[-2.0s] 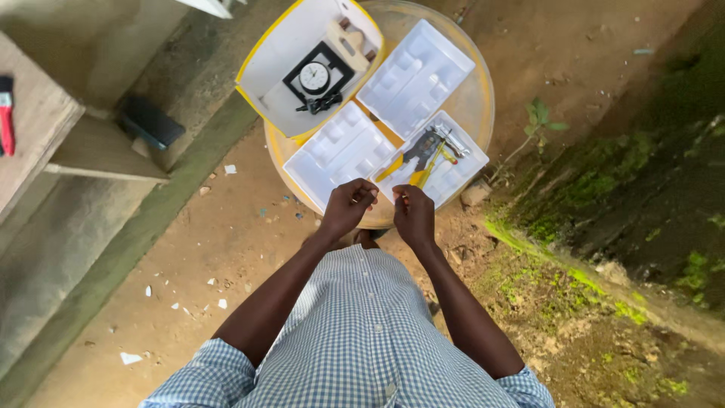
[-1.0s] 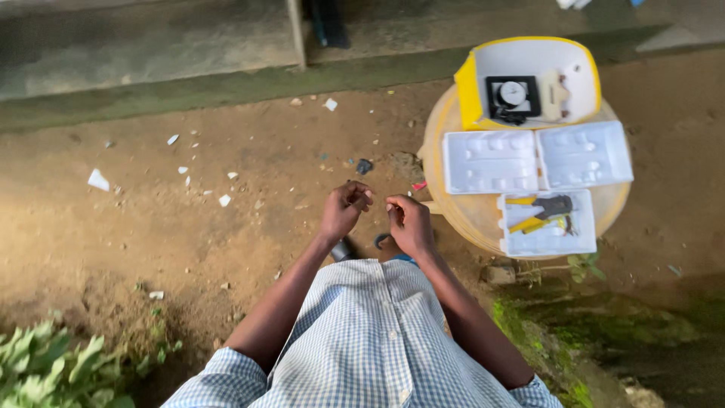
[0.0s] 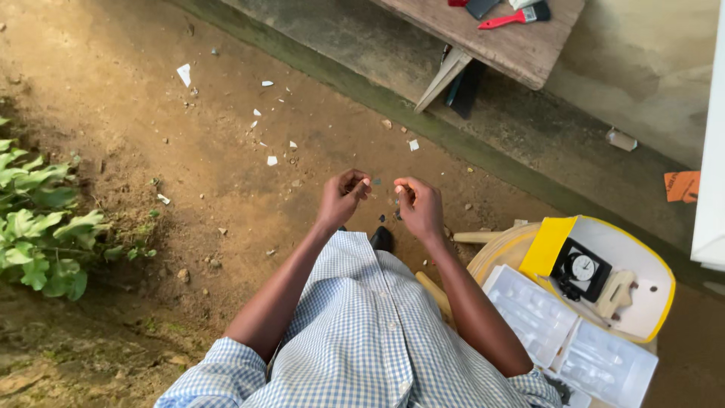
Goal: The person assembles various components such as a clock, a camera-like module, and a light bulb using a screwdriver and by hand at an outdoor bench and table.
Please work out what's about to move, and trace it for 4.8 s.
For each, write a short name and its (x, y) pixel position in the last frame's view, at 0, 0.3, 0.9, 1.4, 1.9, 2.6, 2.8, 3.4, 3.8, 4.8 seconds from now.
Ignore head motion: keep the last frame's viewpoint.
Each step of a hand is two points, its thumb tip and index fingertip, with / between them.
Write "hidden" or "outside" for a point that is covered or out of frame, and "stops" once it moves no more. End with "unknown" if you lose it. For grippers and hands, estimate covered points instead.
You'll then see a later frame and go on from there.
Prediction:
small black rectangular module: hidden outside outside outside outside outside outside outside outside (421, 11)
left hand: (367, 181)/(369, 181) (361, 161)/(363, 162) (346, 92)/(348, 95) (358, 51)/(360, 56) (385, 14)/(385, 19) (382, 3)/(382, 8) (382, 2)/(382, 7) (380, 10)/(381, 17) outside (414, 35)/(414, 40)
right hand: (397, 190)/(397, 185) (387, 171)/(386, 166) (368, 96)/(369, 93) (385, 49)/(384, 47) (415, 2)/outside (405, 11)/outside (407, 11)/outside outside outside (401, 51)/(428, 43)

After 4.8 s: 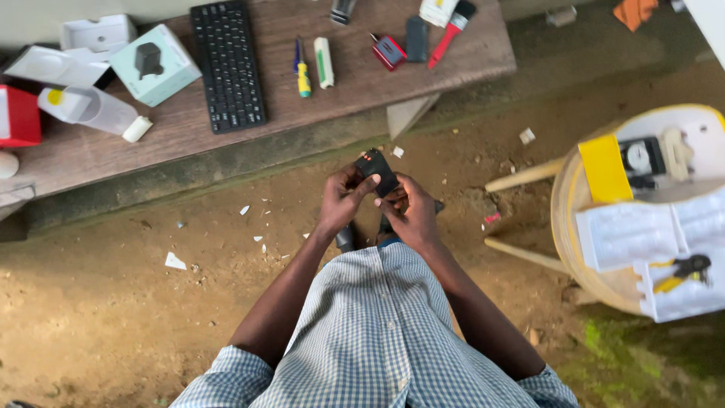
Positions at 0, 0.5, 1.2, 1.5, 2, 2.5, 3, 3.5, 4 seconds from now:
small black rectangular module: (377, 172) (463, 242) (582, 360) (621, 351) (689, 289) (723, 238) (672, 174) (633, 176) (678, 178)
left hand: (375, 179)/(374, 177) (450, 241)/(448, 237) (563, 355)/(565, 341) (608, 339)/(609, 326) (667, 279)/(659, 269) (697, 241)/(687, 231) (706, 221)/(698, 215) (702, 214)/(702, 207) (694, 217)/(696, 208)
right hand: (377, 200)/(390, 175) (447, 261)/(462, 242) (558, 363)/(562, 349) (588, 353)/(593, 343) (648, 298)/(679, 289) (696, 254)/(717, 243) (662, 185)/(674, 188) (635, 189)/(639, 187) (681, 187)/(684, 191)

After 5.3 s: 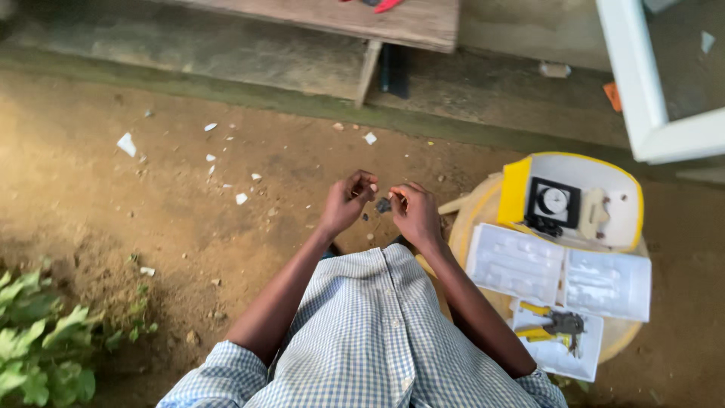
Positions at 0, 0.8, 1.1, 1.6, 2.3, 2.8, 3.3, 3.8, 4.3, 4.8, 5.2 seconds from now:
left hand: (374, 188)/(373, 183) (165, 189)/(168, 186) (121, 170)/(128, 169) (43, 164)/(48, 161) outside outside outside outside outside outside outside
right hand: (391, 196)/(391, 190) (168, 176)/(171, 172) (120, 155)/(122, 152) (33, 149)/(36, 145) outside outside outside outside outside outside outside

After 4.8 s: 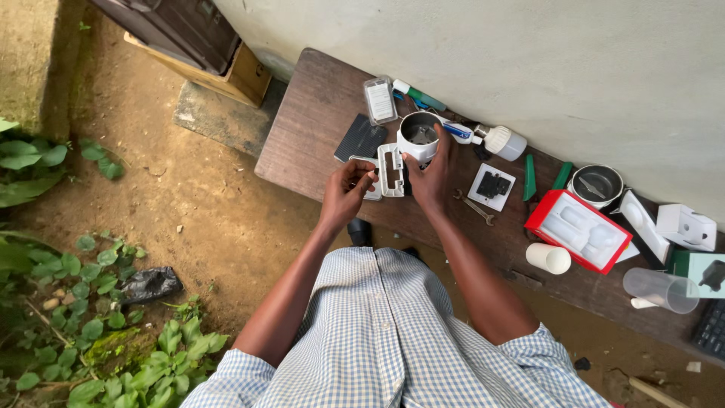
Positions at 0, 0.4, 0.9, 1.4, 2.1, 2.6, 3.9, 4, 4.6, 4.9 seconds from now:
white grinder cup with metal blades: (420, 136) (430, 144) (458, 191) (534, 281) outside outside outside outside outside outside
left hand: (373, 175)/(373, 170) (380, 168)/(381, 164) (427, 204)/(419, 163) (487, 278)/(491, 225) (561, 393)/(593, 360) (602, 405)/(624, 382) outside outside outside outside
right hand: (405, 155)/(439, 125) (409, 167)/(450, 136) (421, 206)/(475, 182) (477, 270)/(527, 260) (549, 374)/(599, 398) (577, 380)/outside outside outside outside outside

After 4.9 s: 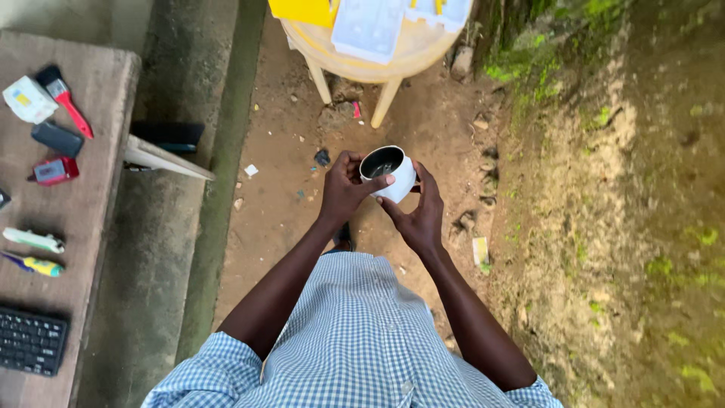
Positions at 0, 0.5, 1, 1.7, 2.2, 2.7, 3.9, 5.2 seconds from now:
white grinder cup with metal blades: (387, 173) (380, 110) (375, 50) (351, 22) outside outside outside outside
left hand: (388, 179)/(370, 161) (376, 79)/(359, 75) (368, 2)/(354, 7) outside outside outside outside (273, 238)/(278, 239)
right hand: (380, 202)/(415, 163) (375, 110)/(408, 61) (372, 28)/outside outside outside outside outside (273, 225)/(262, 224)

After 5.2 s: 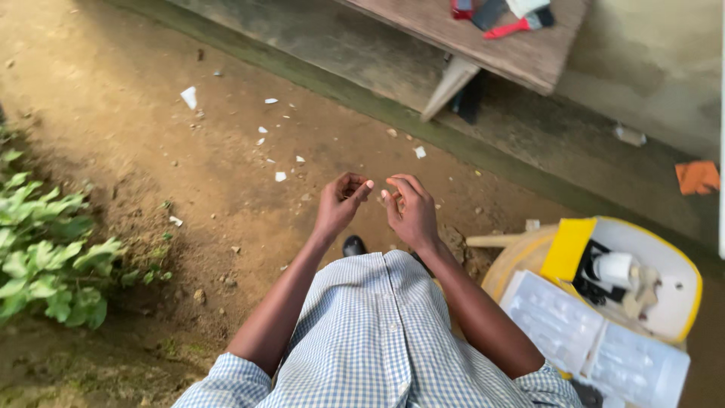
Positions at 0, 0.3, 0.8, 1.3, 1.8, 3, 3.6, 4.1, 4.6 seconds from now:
left hand: (370, 183)/(367, 185) (284, 163)/(285, 165) (233, 128)/(236, 131) (178, 98)/(184, 103) (85, 63)/(94, 67) outside outside outside outside
right hand: (385, 191)/(389, 180) (302, 170)/(303, 157) (230, 118)/(230, 108) (173, 87)/(172, 77) (67, 51)/(66, 43) outside outside outside outside

